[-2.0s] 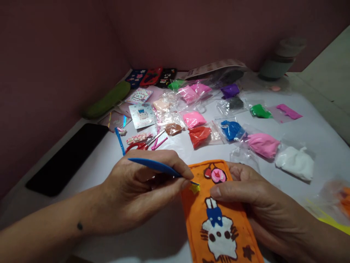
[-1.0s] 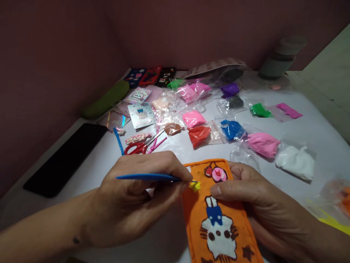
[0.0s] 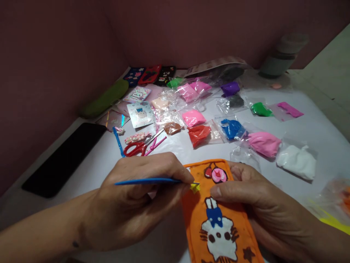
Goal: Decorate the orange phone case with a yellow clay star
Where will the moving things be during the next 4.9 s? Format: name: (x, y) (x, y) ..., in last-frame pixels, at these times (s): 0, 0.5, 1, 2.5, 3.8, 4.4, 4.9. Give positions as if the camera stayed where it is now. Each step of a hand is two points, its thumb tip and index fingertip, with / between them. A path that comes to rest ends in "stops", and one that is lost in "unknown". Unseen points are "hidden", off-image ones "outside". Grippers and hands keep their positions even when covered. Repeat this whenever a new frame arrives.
orange phone case with clay decorations: (219, 218) (219, 217) (218, 217) (216, 215) (220, 217) (223, 235) (222, 235)
blue plastic sculpting tool: (157, 180) (155, 179) (157, 185) (160, 170) (144, 139) (163, 158) (169, 164)
left hand: (175, 179)/(190, 186) (175, 180)/(191, 187) (176, 182)/(193, 191) (186, 179)/(192, 186) (174, 150)/(176, 170) (187, 179)/(191, 190) (189, 187)/(192, 203)
right hand: (212, 203)/(191, 169) (211, 202)/(190, 170) (209, 197)/(193, 170) (208, 195)/(192, 166) (208, 196)/(195, 180) (208, 214)/(188, 186) (211, 219)/(199, 199)

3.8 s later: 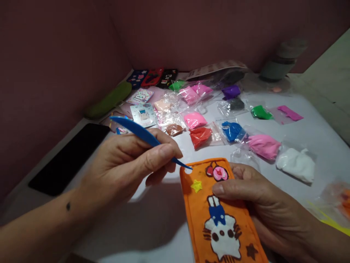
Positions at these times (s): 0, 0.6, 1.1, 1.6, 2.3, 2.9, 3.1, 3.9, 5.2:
orange phone case with clay decorations: (221, 216) (223, 231) (222, 232) (224, 244) (224, 163) (274, 147) (261, 148) (229, 154) (229, 153)
blue plastic sculpting tool: (150, 140) (167, 158) (173, 164) (182, 151) (143, 113) (166, 132) (133, 96) (155, 163) (167, 188)
left hand: (177, 151)/(180, 170) (190, 178)/(193, 189) (191, 187)/(195, 201) (193, 160)/(190, 179) (164, 125)/(162, 131) (170, 119)/(179, 124) (150, 85)/(156, 109) (177, 169)/(176, 172) (180, 189)/(188, 197)
right hand: (210, 195)/(196, 180) (209, 212)/(191, 186) (212, 217)/(201, 197) (212, 228)/(186, 198) (255, 167)/(222, 150) (255, 183)/(244, 125) (243, 176)/(238, 136) (211, 171)/(209, 150) (214, 166)/(214, 140)

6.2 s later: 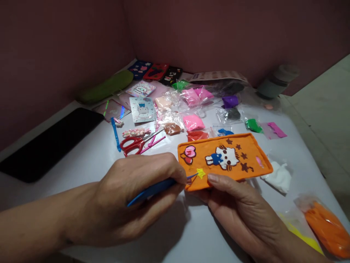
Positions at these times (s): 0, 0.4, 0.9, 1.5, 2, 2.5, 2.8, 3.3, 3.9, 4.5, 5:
blue plastic sculpting tool: (162, 187) (163, 187) (162, 190) (161, 191) (163, 191) (162, 187) (159, 189) (161, 194) stops
left hand: (171, 188)/(181, 195) (171, 184)/(181, 193) (171, 187)/(181, 196) (169, 187)/(182, 196) (171, 189)/(183, 198) (171, 186)/(183, 196) (171, 186)/(181, 193) (172, 191)/(186, 198) (173, 192)/(186, 200) (174, 192)/(187, 199) (172, 193)/(186, 202)

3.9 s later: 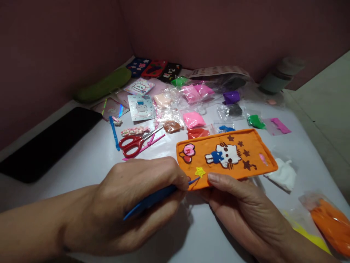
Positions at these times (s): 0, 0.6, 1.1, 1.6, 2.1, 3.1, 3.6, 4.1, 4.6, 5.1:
blue plastic sculpting tool: (161, 194) (161, 195) (161, 195) (152, 177) (159, 186) (162, 198) (162, 198) (160, 194) (161, 195) (160, 192)
left hand: (172, 192)/(186, 200) (173, 192)/(187, 200) (171, 193)/(186, 202) (173, 176)/(181, 181) (175, 183)/(187, 192) (176, 200)/(194, 200) (176, 199)/(196, 196) (174, 193)/(193, 194) (174, 192)/(195, 192) (174, 189)/(193, 190)
right hand: (211, 176)/(218, 140) (211, 176)/(217, 139) (210, 174)/(215, 139) (211, 178)/(212, 142) (212, 181)/(214, 143) (212, 183)/(213, 143) (211, 184)/(214, 141) (212, 183)/(215, 142) (214, 190)/(218, 147) (213, 183)/(215, 145)

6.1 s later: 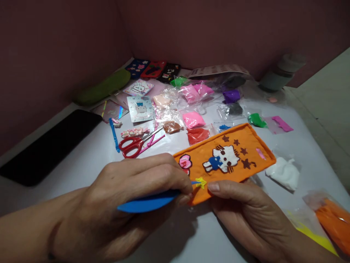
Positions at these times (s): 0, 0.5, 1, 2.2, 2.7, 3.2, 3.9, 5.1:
blue plastic sculpting tool: (160, 199) (160, 196) (160, 197) (160, 195) (159, 194) (157, 192) (159, 175) (161, 166)
left hand: (174, 198)/(193, 201) (173, 196)/(192, 197) (173, 196)/(193, 196) (173, 194)/(190, 196) (176, 194)/(190, 197) (175, 195)/(186, 198) (174, 180)/(186, 186) (176, 173)/(186, 178)

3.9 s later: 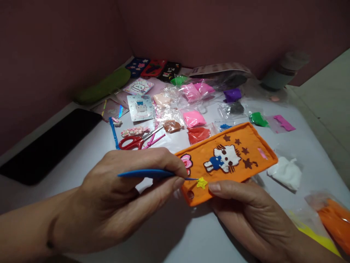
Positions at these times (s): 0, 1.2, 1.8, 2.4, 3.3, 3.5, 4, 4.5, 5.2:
blue plastic sculpting tool: (158, 174) (161, 165) (160, 165) (160, 164) (160, 163) (160, 161) (159, 160) (161, 164) (156, 172)
left hand: (174, 180)/(186, 185) (176, 172)/(186, 177) (173, 173)/(187, 181) (173, 172)/(183, 179) (175, 171)/(183, 181) (173, 171)/(180, 187) (173, 170)/(179, 186) (175, 172)/(181, 192) (178, 181)/(189, 184)
right hand: (212, 186)/(213, 143) (209, 184)/(207, 144) (208, 185)/(208, 142) (208, 184)/(205, 142) (208, 184)/(205, 142) (208, 183)/(206, 141) (208, 183)/(206, 141) (209, 184)/(209, 141) (209, 188)/(209, 139)

